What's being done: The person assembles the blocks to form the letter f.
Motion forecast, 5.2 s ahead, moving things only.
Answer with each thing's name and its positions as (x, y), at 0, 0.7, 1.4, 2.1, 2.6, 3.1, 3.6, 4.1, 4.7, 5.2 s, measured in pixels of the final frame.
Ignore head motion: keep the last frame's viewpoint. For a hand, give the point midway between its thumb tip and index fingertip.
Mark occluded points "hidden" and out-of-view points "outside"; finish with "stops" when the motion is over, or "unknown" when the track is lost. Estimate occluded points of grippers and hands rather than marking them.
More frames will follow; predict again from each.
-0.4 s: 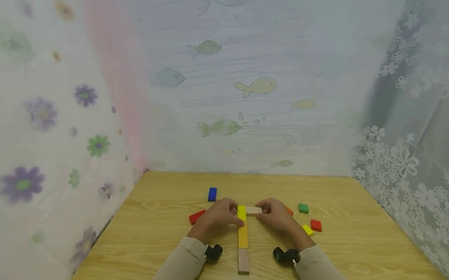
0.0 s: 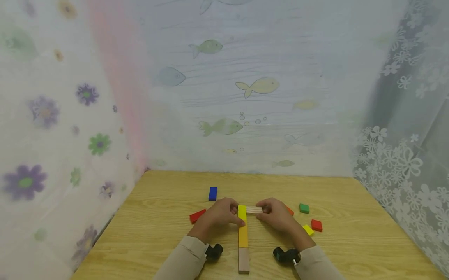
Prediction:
left hand: (240, 217) (240, 217) (240, 218) (231, 212) (215, 213) (203, 211) (199, 215) (196, 218) stops

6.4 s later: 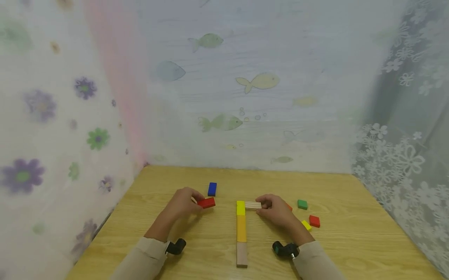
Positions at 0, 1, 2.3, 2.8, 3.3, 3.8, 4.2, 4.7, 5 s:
long red block: (206, 203) (220, 200) (226, 206) stops
left hand: (202, 206) (217, 202) (222, 206) stops

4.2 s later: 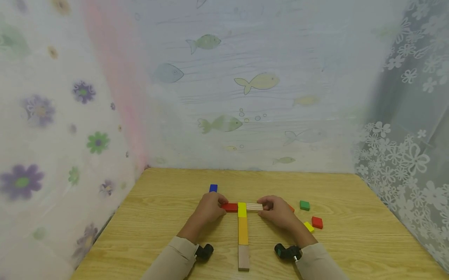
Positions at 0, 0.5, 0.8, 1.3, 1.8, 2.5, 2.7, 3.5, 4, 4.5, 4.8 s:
left hand: (226, 208) (225, 208) (225, 207) (225, 208) (225, 208) (225, 207) (226, 207) (214, 191) stops

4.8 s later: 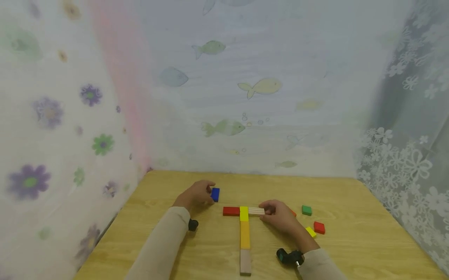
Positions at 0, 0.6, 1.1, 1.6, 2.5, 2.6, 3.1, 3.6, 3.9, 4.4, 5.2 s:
blue block: (215, 194) (215, 195) (218, 194) (225, 191) (239, 193) (240, 193) (241, 196) stops
left hand: (213, 193) (212, 195) (215, 194) (222, 193) (236, 195) (236, 196) (238, 197) (238, 198) (238, 196) (237, 196) (239, 193)

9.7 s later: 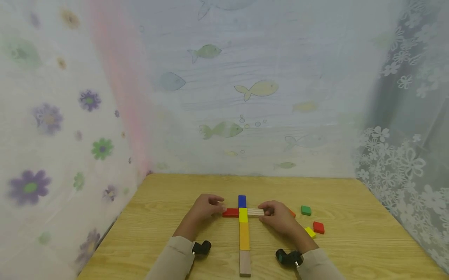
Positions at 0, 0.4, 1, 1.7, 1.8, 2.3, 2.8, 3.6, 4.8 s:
red-orange block: (293, 214) (293, 214) (293, 214) (293, 214) (293, 214) (284, 210) (284, 210) (279, 203) (263, 192)
right hand: (257, 213) (257, 213) (256, 211) (277, 201) (279, 202) (282, 210) (282, 212) (278, 204) (263, 194)

